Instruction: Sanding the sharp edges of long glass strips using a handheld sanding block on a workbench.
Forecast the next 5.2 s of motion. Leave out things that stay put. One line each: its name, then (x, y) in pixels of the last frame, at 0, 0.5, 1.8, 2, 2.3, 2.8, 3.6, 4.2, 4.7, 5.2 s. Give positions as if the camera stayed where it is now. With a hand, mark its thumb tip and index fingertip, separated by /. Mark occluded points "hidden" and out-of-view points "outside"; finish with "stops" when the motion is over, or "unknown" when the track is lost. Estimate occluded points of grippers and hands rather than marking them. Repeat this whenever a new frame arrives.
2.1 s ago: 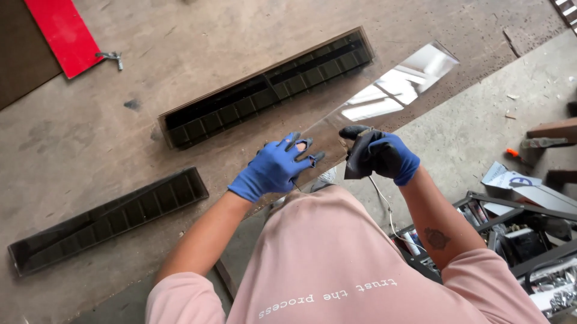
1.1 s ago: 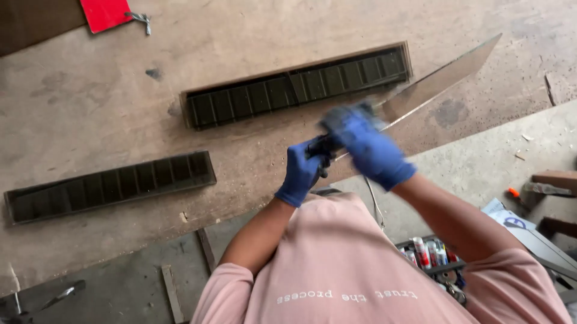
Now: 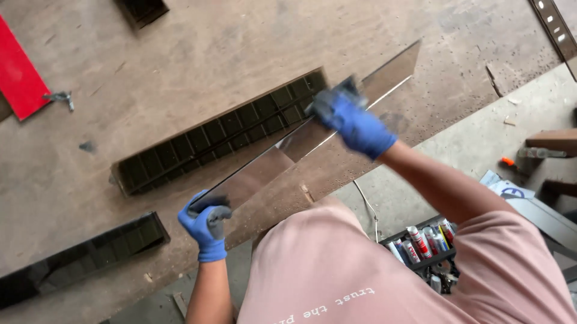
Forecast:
long tinted glass strip: (308, 140) (297, 140) (302, 152) (303, 147) (311, 147) (303, 155) (277, 177) (287, 162) (298, 143) (312, 134)
dark sanding block: (334, 99) (417, 50) (449, 64) (428, 68) (362, 119) (312, 150) (266, 180) (239, 165) (497, 88) hidden
left hand: (226, 211)/(218, 205) (212, 202)/(202, 189) (206, 201)/(194, 216) (206, 203)/(196, 219) (214, 204)/(208, 212) (203, 199)/(193, 205) (209, 197)/(190, 171) (208, 188)/(183, 159) (205, 189)/(202, 187) (211, 199)/(208, 192)
right hand: (326, 120)/(311, 105) (424, 66)/(405, 39) (470, 82)/(450, 47) (452, 87)/(431, 68) (352, 144)/(333, 125) (280, 190)/(261, 173) (230, 223)/(206, 210) (191, 220)/(185, 211) (492, 105)/(498, 77) (437, 66)/(435, 56)

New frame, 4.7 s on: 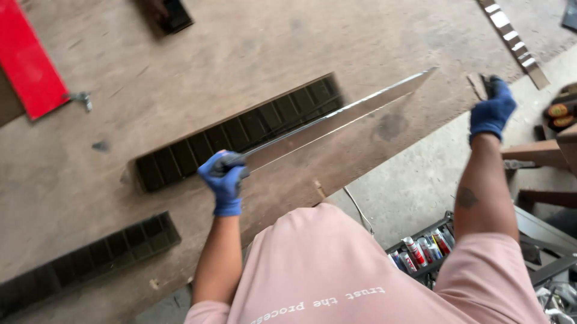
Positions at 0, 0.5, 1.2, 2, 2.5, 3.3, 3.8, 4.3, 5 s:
long tinted glass strip: (329, 123) (333, 124) (217, 178) (88, 267) (80, 269) stops
long tinted glass strip: (236, 131) (236, 131) (236, 131) (236, 131) (236, 131) (262, 123) (263, 122) (269, 162) (322, 175)
dark sanding block: (487, 86) hidden hidden hidden hidden (452, 86) stops
left hand: (243, 166)/(242, 163) (249, 176)/(248, 168) (49, 238)/(52, 226) outside outside (169, 132)/(164, 140) (146, 125)/(143, 139) (106, 200)/(136, 187) (231, 239)/(238, 201)
right hand: (487, 95)/(490, 72) (437, 66)/(434, 59) (336, 126)/(326, 117) (148, 229)/(169, 226) (194, 193)/(204, 186) (331, 87)/(340, 79) (373, 74)/(372, 77) (403, 137)/(400, 139) (436, 97)/(430, 106)

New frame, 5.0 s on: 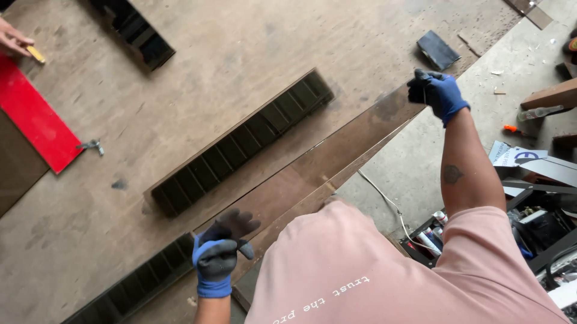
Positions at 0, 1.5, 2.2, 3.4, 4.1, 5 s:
long tinted glass strip: (316, 171) (309, 152) (290, 164) (313, 140) (318, 139) (327, 135)
dark sanding block: (438, 50) (276, 153) (243, 179) (307, 126) (389, 75) (449, 45)
left hand: (233, 252)/(235, 214) (238, 221)/(236, 213) (233, 230)/(235, 221) (258, 204)/(251, 207) (242, 197)/(246, 185) (242, 182)/(247, 187)
right hand: (420, 67)/(415, 77) (290, 173)/(259, 158) (256, 202)/(231, 184) (322, 134)/(300, 123) (407, 78)/(381, 71) (469, 53)/(434, 46)

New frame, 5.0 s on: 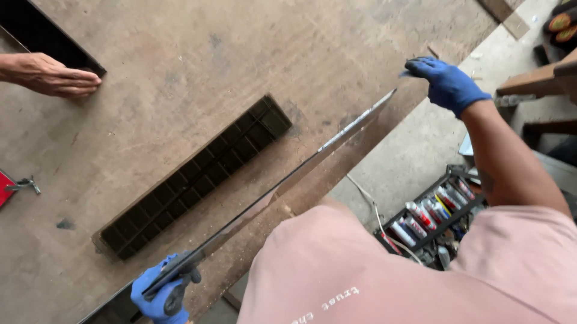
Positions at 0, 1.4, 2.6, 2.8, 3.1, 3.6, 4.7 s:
long tinted glass strip: (279, 184) (284, 191) (277, 194) (277, 195) (274, 206) (242, 254) (250, 237)
dark sanding block: (415, 69) (426, 67) (396, 89) (358, 110) (319, 154) (200, 257) (130, 309)
left hand: (177, 268)/(185, 269) (181, 274)/(184, 288) (188, 278)/(181, 289) (186, 278)/(181, 288) (195, 286)/(190, 290) (172, 295)/(162, 280) (180, 273)/(175, 272)
right hand: (434, 82)/(398, 73) (424, 94)/(422, 56) (411, 110)/(404, 74) (370, 137)/(348, 109) (334, 176)/(302, 155) (231, 268)/(190, 261) outside/(137, 309)

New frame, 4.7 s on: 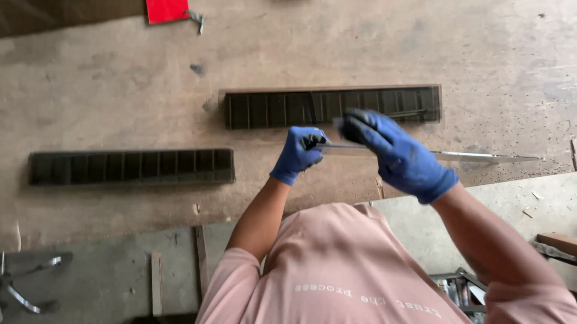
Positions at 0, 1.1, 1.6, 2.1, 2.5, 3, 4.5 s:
long tinted glass strip: (433, 154) (439, 157) (449, 161) (408, 164) (433, 169) (426, 162) (433, 189)
dark sanding block: (352, 126) (349, 132) (408, 160) (496, 160) (524, 170) (457, 203) (460, 247)
left hand: (322, 154)/(325, 148) (332, 149)/(337, 124) (339, 155)/(332, 160) (331, 157)/(313, 163) (350, 154)/(342, 155) (335, 182)/(334, 183) (347, 201)/(357, 199)
right hand: (370, 163)/(342, 134) (371, 161)/(346, 136) (409, 170)/(406, 152) (497, 175)/(491, 157) (528, 180)/(512, 167) (464, 215)/(445, 191) (456, 249)/(469, 216)

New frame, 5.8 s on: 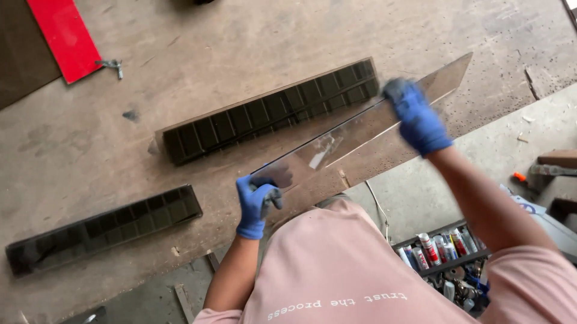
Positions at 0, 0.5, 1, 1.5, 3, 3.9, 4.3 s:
long tinted glass strip: (361, 131) (360, 113) (351, 114) (346, 116) (369, 131) (383, 134) (387, 131)
dark sanding block: (397, 91) (460, 52) (426, 67) (453, 51) (505, 60) (424, 113) (341, 156)
left hand: (277, 192)/(281, 195) (270, 174)/(279, 161) (261, 161)/(266, 161) (251, 161)/(251, 149) (265, 177)/(255, 185) (286, 181)/(282, 180) (288, 180)/(291, 165)
right hand: (395, 111)/(379, 91) (460, 77)/(434, 57) (447, 84)/(421, 59) (473, 71)/(445, 49) (518, 84)/(507, 48) (440, 124)/(419, 108) (348, 181)/(336, 156)

